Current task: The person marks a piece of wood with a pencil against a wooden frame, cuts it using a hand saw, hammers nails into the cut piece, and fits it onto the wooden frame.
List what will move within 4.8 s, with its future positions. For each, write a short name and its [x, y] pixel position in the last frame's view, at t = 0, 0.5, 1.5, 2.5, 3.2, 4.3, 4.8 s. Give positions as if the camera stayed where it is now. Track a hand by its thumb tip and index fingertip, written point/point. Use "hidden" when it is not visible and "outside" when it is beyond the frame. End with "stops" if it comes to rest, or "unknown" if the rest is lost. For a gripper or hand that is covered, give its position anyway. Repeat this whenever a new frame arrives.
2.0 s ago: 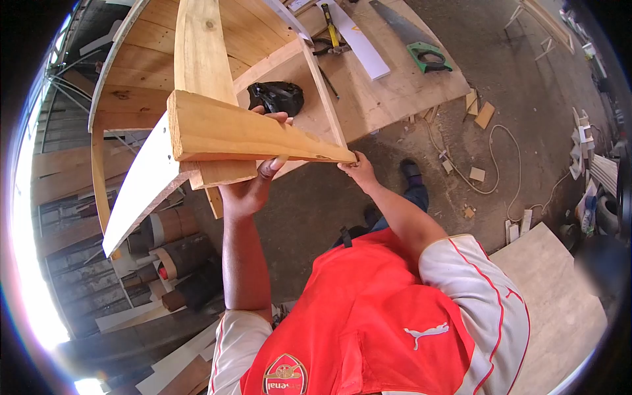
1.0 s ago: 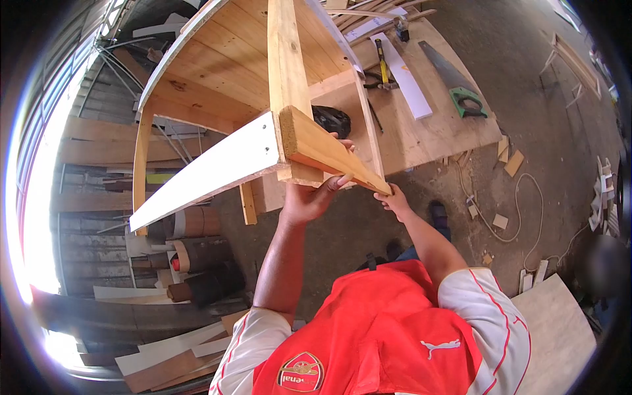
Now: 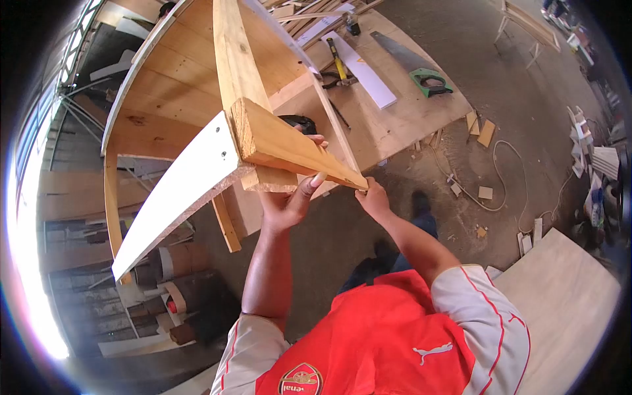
yellowish wooden strip: [301, 153] [319, 125] [389, 136] [360, 168] [369, 180] stops
black pencil: [340, 115] [340, 115] [340, 115] [377, 189] [357, 194] [364, 213] [364, 207]
left hand: [324, 178]/[291, 129] [322, 183]/[364, 159] [374, 185]/[374, 170] [371, 180]/[370, 169] stops
right hand: [358, 191]/[366, 181] [361, 192]/[367, 184] [363, 151]/[360, 139] [366, 207]/[363, 203] [350, 212]/[346, 209] [357, 229]/[352, 226] [360, 225]/[355, 222]

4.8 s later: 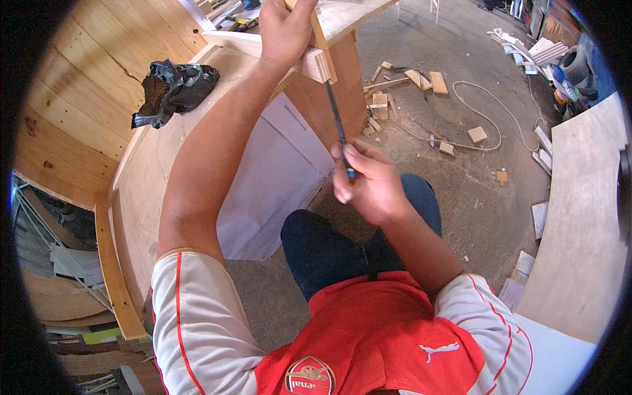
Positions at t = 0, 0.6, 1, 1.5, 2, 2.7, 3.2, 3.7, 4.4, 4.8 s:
yellowish wooden strip: [316, 25] [314, 21] [300, 2] outside outside [527, 65] [579, 80] outside outside outside
black pencil: [339, 126] [337, 126] [382, 125] [323, 11] [235, 59] [234, 77] stops
left hand: outside outside outside [395, 8]/outside outside [454, 96]/[441, 72] unknown
right hand: [352, 145]/[335, 153] [349, 140]/[332, 149] [375, 152]/[365, 151] [369, 42]/[368, 36] [243, 46]/[251, 44] [522, 78]/[521, 40] [590, 105]/[584, 70] outside outside [300, 5]/outside

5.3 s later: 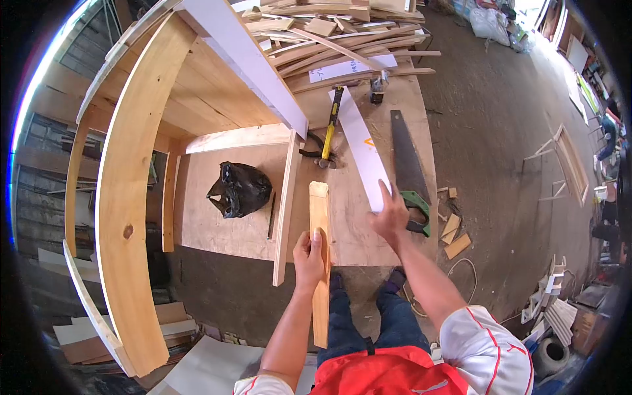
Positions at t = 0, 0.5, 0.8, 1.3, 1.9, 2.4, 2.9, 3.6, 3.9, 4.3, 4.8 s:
yellowish wooden strip: [320, 262] [306, 264] [319, 258] [378, 210] [372, 222] [379, 219] [384, 219] [370, 218] [375, 218] stops
hand saw with green handle: [409, 173] [409, 173] [409, 173] [407, 173] [478, 197] [470, 218] [460, 228] stops
white laminated board strip: [363, 146] [363, 108] [337, 85] [359, 93] stops
left hand: [316, 232]/[321, 240] [302, 239]/[308, 247] [317, 247]/[317, 262] [379, 210]/[373, 216] [430, 211]/[418, 212] [425, 217]/[414, 208] [435, 205]/[420, 190] [434, 194]/[422, 178] stops
right hand: [375, 211]/[383, 178] [383, 169]/[383, 145] [365, 129]/[358, 111] [410, 234]/[413, 220] [483, 235]/[483, 236] [476, 259]/[480, 259] [471, 268]/[475, 268] [462, 270]/[467, 270] [465, 266]/[470, 264] stops

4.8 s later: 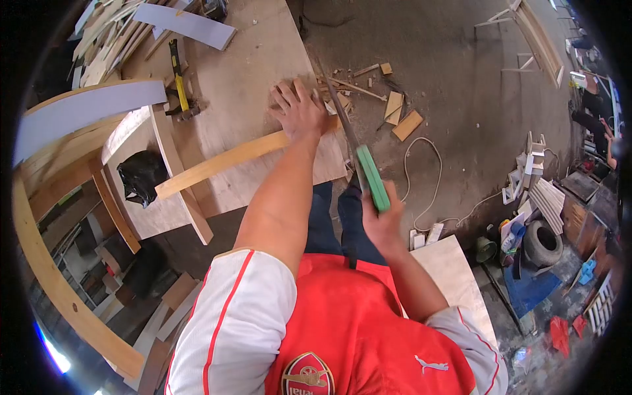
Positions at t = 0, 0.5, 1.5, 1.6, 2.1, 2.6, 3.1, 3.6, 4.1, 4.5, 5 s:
hand saw with green handle: [354, 138] [355, 140] [357, 144] [348, 121] [353, 139] [345, 120] [343, 108] [357, 143] [354, 136] [354, 149] [352, 131]
right hand: [367, 190]/[373, 188] [368, 196]/[373, 193] [368, 191]/[376, 193] [360, 168]/[364, 165] [362, 177]/[368, 174] [360, 169]/[364, 165] [360, 152]/[362, 144] [366, 186]/[369, 183] [366, 183]/[368, 178] [362, 187]/[365, 184] [361, 173]/[363, 162]

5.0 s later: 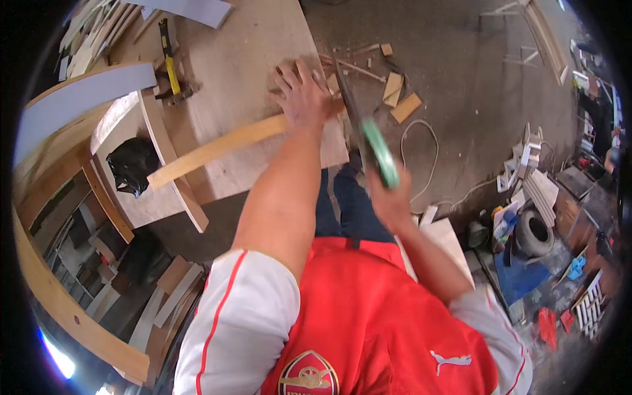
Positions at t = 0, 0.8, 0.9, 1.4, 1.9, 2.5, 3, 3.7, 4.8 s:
hand saw with green handle: [360, 118] [349, 89] [362, 123] [352, 94] [350, 97] [347, 96] [364, 137] [350, 90] [360, 126]
right hand: [368, 162]/[370, 151] [363, 145]/[362, 137] [368, 163]/[368, 155] [364, 165]/[363, 152] [358, 151]/[356, 134] [354, 149]/[353, 134] [365, 173]/[368, 162] [358, 148]/[356, 135] [361, 167]/[363, 153]

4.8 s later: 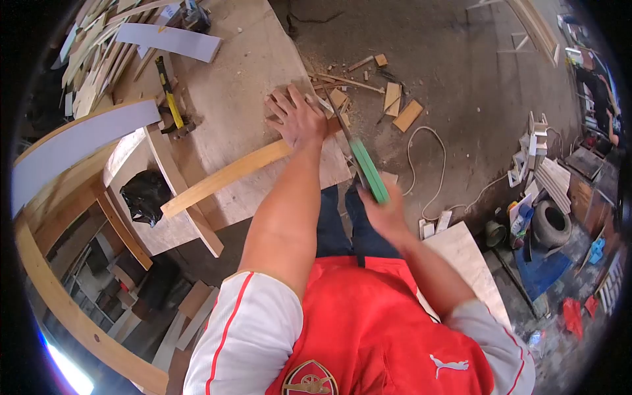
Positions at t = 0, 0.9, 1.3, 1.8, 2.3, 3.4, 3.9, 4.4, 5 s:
yellowish wooden strip: [251, 162] [251, 164] [251, 164] [251, 163] [251, 163] [242, 202] [222, 230] [228, 267] [248, 303]
hand saw with green handle: [354, 143] [343, 117] [350, 135] [345, 127] [378, 169] [310, 135] [262, 111] [270, 120] [270, 120]
left hand: [308, 98]/[288, 85] [309, 101]/[288, 88] [309, 102]/[288, 88] [308, 97]/[287, 84] [308, 97]/[287, 86] [240, 180]/[256, 190] [202, 204]/[226, 208] [197, 236]/[220, 235] [233, 295]/[254, 291]
right hand: [359, 183]/[359, 170] [352, 166]/[351, 154] [362, 185]/[362, 170] [356, 172]/[354, 160] [383, 209]/[386, 199] [340, 214]/[340, 204] [286, 183]/[280, 175] [192, 229]/[193, 213] [222, 273]/[234, 274]

